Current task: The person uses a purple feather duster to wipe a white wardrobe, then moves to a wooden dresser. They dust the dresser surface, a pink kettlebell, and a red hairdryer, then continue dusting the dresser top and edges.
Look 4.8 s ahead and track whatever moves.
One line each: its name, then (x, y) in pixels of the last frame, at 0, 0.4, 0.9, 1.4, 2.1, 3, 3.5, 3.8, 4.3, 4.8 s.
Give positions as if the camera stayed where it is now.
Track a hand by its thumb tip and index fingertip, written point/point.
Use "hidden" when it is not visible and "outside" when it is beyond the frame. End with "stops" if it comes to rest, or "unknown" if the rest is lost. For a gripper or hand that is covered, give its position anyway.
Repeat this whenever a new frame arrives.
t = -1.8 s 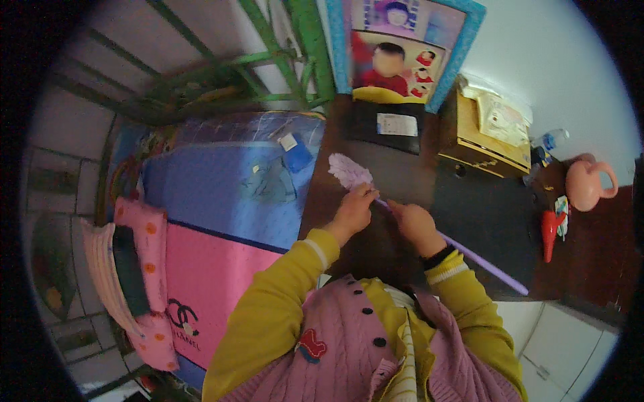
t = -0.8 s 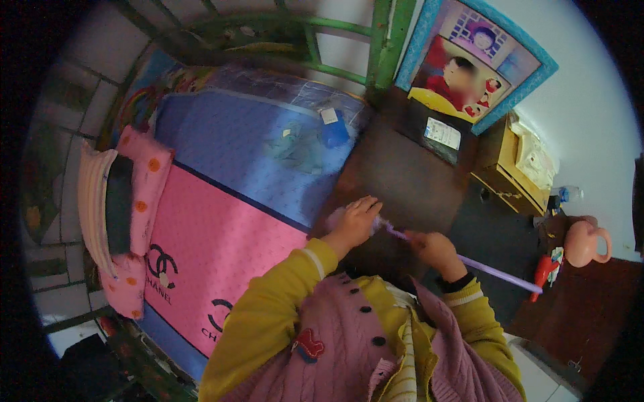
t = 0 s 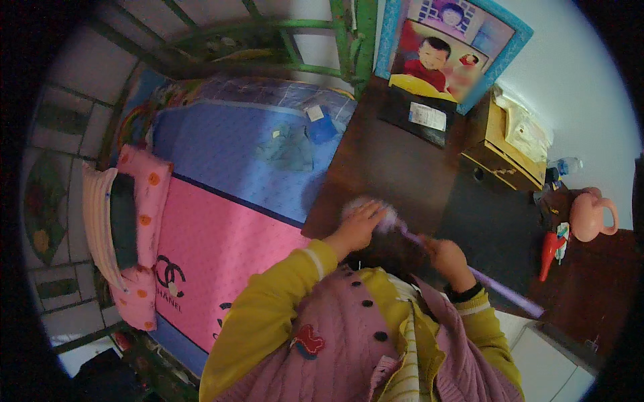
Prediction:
purple feather duster: (386, 217) (438, 177) (400, 208) (479, 213) (382, 211) (332, 234) (343, 239) (379, 233) (420, 245) (436, 252)
left hand: (368, 228)/(384, 209) (373, 228)/(390, 209) (377, 229)/(394, 211) (392, 237)/(413, 225) (408, 226)/(426, 210) (369, 231)/(379, 213) (380, 254)/(391, 239) (385, 270)/(397, 255) (396, 285)/(411, 271) (417, 292)/(432, 277)
right hand: (426, 249)/(419, 239) (443, 230)/(439, 219) (435, 252)/(429, 243) (470, 259)/(470, 251) (438, 243)/(433, 234) (391, 236)/(386, 231) (402, 260)/(398, 253) (418, 275)/(415, 267) (431, 293)/(430, 285) (446, 298)/(446, 289)

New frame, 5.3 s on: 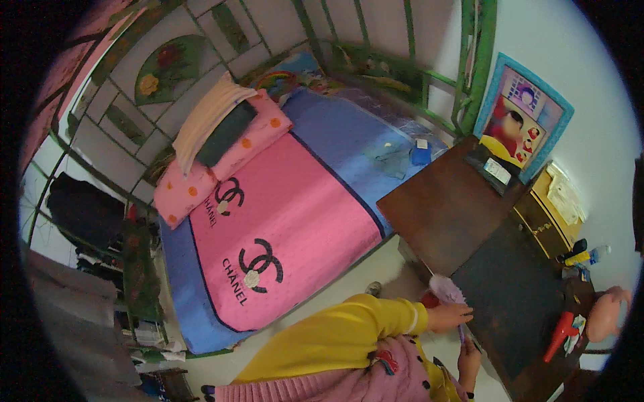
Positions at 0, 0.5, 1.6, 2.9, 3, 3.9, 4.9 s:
purple feather duster: (451, 294) (471, 300) (409, 242) (528, 319) (529, 323) (498, 326) (503, 360)
left hand: (451, 325)/(469, 317) (458, 330)/(473, 323) (428, 277)/(442, 266) (462, 311)/(483, 306) (463, 314)/(485, 308) (479, 344)/(500, 337) (469, 350)/(488, 348)
right hand: (468, 345)/(472, 338) (473, 349)/(475, 342) (435, 282)/(437, 277) (505, 348)/(511, 343) (505, 354)/(513, 350) (490, 368)/(494, 356) (471, 395)/(477, 386)

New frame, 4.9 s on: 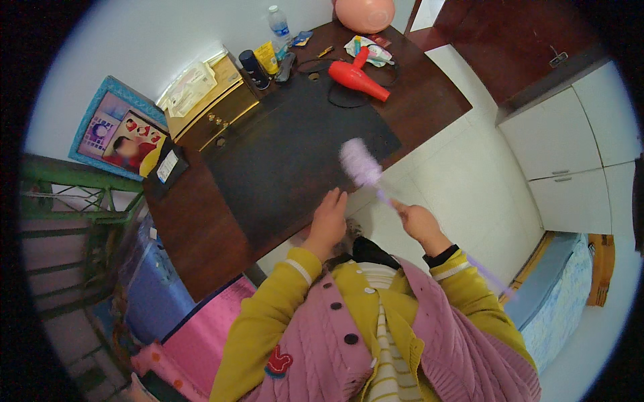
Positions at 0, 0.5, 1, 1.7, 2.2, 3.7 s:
purple feather duster: (364, 169) (323, 200) (328, 219) (406, 161) (402, 147) (433, 121)
left hand: (341, 218)/(343, 193) (327, 216)/(305, 196) (302, 228)/(292, 205) (348, 215)/(341, 184) (388, 188)/(396, 160) (429, 151)/(436, 130)
right hand: (402, 210)/(393, 201) (375, 227)/(364, 215) (381, 244)/(373, 232) (419, 212)/(414, 198) (435, 194)/(425, 182) (464, 163)/(458, 154)

